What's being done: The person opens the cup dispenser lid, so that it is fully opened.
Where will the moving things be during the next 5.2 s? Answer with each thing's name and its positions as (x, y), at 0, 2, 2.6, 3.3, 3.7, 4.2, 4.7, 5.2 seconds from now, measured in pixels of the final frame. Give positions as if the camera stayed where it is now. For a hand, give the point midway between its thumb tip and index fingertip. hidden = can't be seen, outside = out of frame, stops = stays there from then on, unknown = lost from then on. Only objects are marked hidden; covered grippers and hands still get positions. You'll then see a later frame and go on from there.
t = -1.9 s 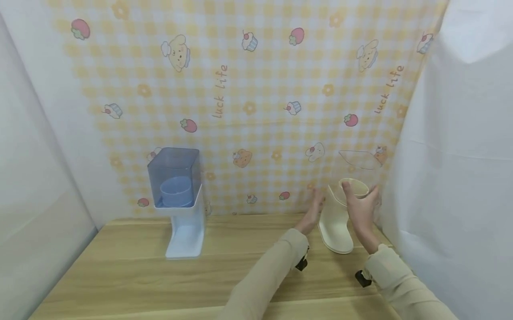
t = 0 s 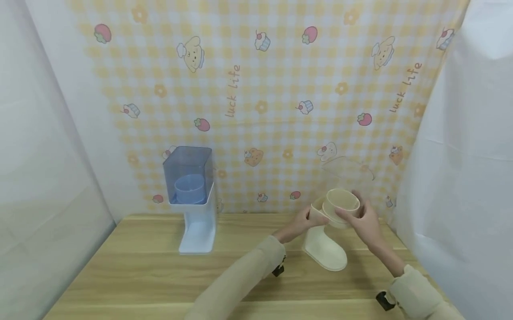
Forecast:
cream cup dispenser base: (330, 226) (288, 274) (281, 281) stops
clear dispenser lid: (346, 185) hidden (289, 236) stops
left hand: (325, 213) (281, 258) (276, 268) stops

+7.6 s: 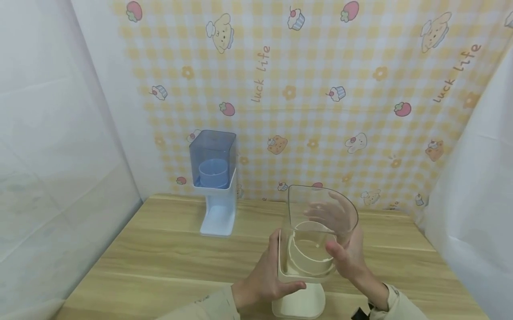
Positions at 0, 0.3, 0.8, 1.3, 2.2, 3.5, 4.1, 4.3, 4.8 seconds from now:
clear dispenser lid: (319, 226) (317, 225) (319, 225) (321, 226) (321, 223) (399, 197) (393, 213) (392, 215) (388, 216)
right hand: (325, 213) (324, 213) (327, 214) (330, 217) (329, 218) (412, 192) (402, 208) (399, 210) (400, 215)

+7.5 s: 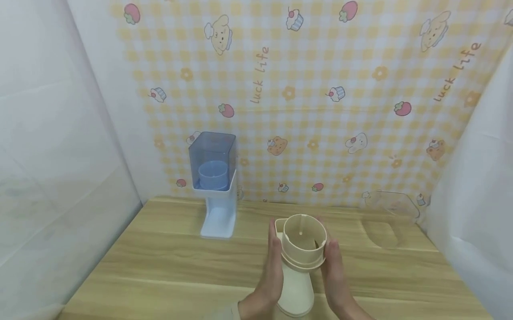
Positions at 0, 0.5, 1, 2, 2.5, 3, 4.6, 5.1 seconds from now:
cream cup dispenser base: (300, 263) (300, 261) (302, 257) (333, 219) (337, 213) stops
left hand: (269, 230) (270, 225) (274, 222) (312, 189) (318, 183) (313, 186) (187, 228) unknown
right hand: (326, 230) (326, 228) (328, 226) (353, 196) (358, 190) (369, 188) (287, 212) (249, 180)

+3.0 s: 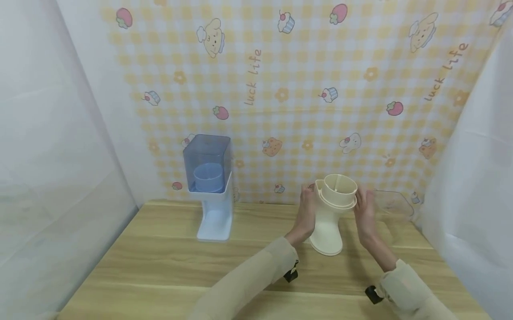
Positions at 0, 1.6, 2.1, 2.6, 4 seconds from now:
blue cup dispenser with tinted lid: (211, 187) (211, 187) (211, 187) (210, 187) (220, 196)
left hand: (308, 187) (182, 231) unknown
right hand: (363, 187) (283, 212) (244, 181) (229, 171) (239, 180)

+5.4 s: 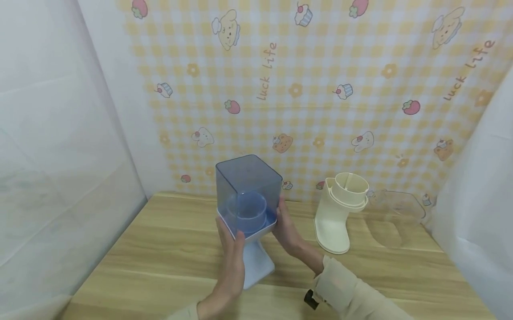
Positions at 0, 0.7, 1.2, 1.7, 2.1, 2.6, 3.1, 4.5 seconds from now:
blue cup dispenser with tinted lid: (248, 219) (250, 224) (252, 226) (254, 229) (262, 234) stops
left hand: (223, 223) (231, 245) unknown
right hand: (268, 193) (269, 197) (291, 183) (283, 189) (282, 193) (274, 196) stops

